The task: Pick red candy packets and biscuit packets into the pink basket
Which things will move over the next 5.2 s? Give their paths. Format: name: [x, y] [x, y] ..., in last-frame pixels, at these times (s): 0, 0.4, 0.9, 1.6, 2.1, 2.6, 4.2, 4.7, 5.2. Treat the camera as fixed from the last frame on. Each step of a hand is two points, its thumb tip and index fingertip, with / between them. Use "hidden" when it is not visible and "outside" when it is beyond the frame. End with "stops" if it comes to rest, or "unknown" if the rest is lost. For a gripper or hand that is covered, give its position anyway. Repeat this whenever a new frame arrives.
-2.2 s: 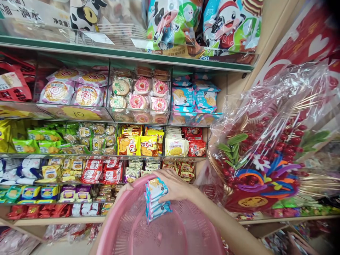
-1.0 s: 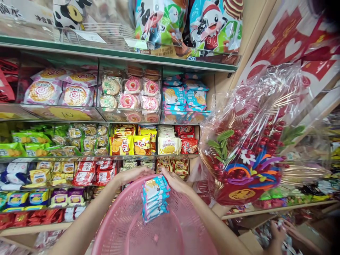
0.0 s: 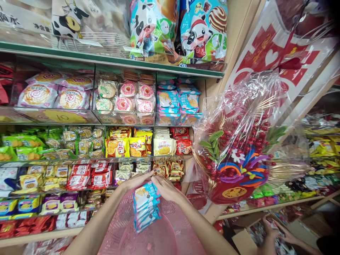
pink plastic basket: [151, 228] [154, 229] [152, 231] [149, 224] [147, 222] [146, 223] [145, 223] [145, 223] [146, 228]
stack of blue biscuit packets: [147, 206] [150, 206] [149, 207] [147, 201] [143, 199] [141, 201] stops
yellow biscuit packet: [138, 147] [138, 147] [138, 147] [138, 147] [138, 147] [138, 147] [140, 146] [145, 145] [164, 187]
left hand: [153, 173]/[157, 180] [157, 174]/[159, 184] [158, 175]/[154, 186] [152, 170]/[150, 180] [149, 169]/[145, 181] [149, 172]/[141, 182] [145, 173]/[137, 181] [146, 175]/[140, 182] [148, 174]/[143, 182]
right hand: [154, 178]/[149, 179] [161, 177]/[154, 177] [160, 178]/[153, 179] [156, 163]/[152, 162] [146, 152]/[146, 155] [147, 152]/[146, 155] [147, 138]/[146, 142] [156, 140]/[155, 142] [169, 178]/[167, 181]

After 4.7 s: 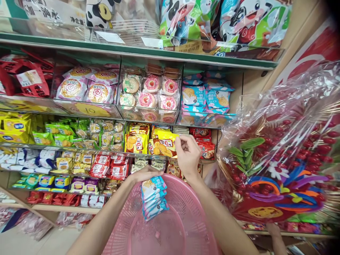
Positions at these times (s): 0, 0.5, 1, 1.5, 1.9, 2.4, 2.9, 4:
pink plastic basket: [159, 224] [160, 229] [161, 233] [160, 235] [159, 236] [158, 236] [158, 234] [157, 230]
yellow biscuit packet: [166, 145] [183, 193] [179, 238] [163, 254] [159, 254] [162, 250] [157, 240] [156, 239]
right hand: [179, 140]/[177, 142] [190, 184]/[188, 186] [170, 221]/[172, 224] [150, 241]/[152, 239] outside/[153, 242] outside/[154, 236] [162, 239]/[155, 230] [163, 147]/[166, 150]

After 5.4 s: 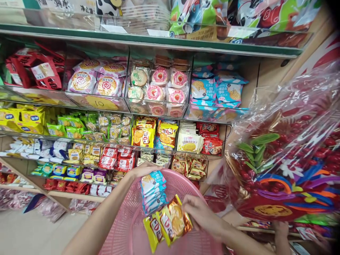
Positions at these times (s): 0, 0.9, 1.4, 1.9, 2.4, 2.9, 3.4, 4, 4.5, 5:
pink plastic basket: [160, 221] [164, 209] [163, 207] [164, 208] [159, 212] [158, 213] [158, 215] [157, 216] [157, 219] [158, 223]
yellow biscuit packet: [158, 229] [155, 223] [153, 224] [151, 226] [150, 227] [150, 227] [150, 229] [150, 230] [151, 233] [155, 235]
yellow biscuit packet: [175, 220] [160, 220] [160, 219] [160, 221] [158, 224] [158, 224] [158, 226] [157, 227] [157, 229] [158, 232]
yellow biscuit packet: [167, 134] [167, 134] [167, 134] [167, 134] [166, 133] [166, 134] [166, 134] [167, 135] [167, 138] [172, 167]
left hand: [162, 168]/[160, 174] [163, 169]/[158, 177] [162, 169]/[152, 175] [161, 171]/[152, 177] [157, 170]/[150, 176] [158, 168]/[151, 176] [157, 169]/[150, 176] [155, 169]/[148, 176] [155, 169]/[150, 176] [157, 169]/[155, 176]
right hand: [182, 206]/[185, 209] [171, 228]/[173, 227] [176, 206]/[177, 209] [169, 144]/[177, 132] [160, 147]/[171, 134] [163, 151]/[168, 137] [163, 152]/[166, 139] [164, 149]/[164, 140] [162, 149]/[164, 138] [182, 175]/[175, 164]

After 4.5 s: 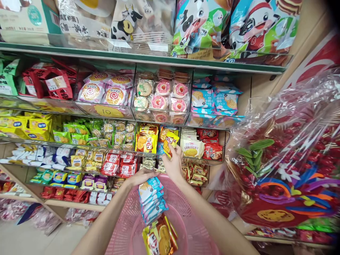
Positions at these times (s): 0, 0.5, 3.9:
yellow biscuit packet: [170, 143] [176, 171] hidden
right hand: [165, 154]/[167, 143] [187, 179]/[179, 169] [164, 163]/[158, 156]

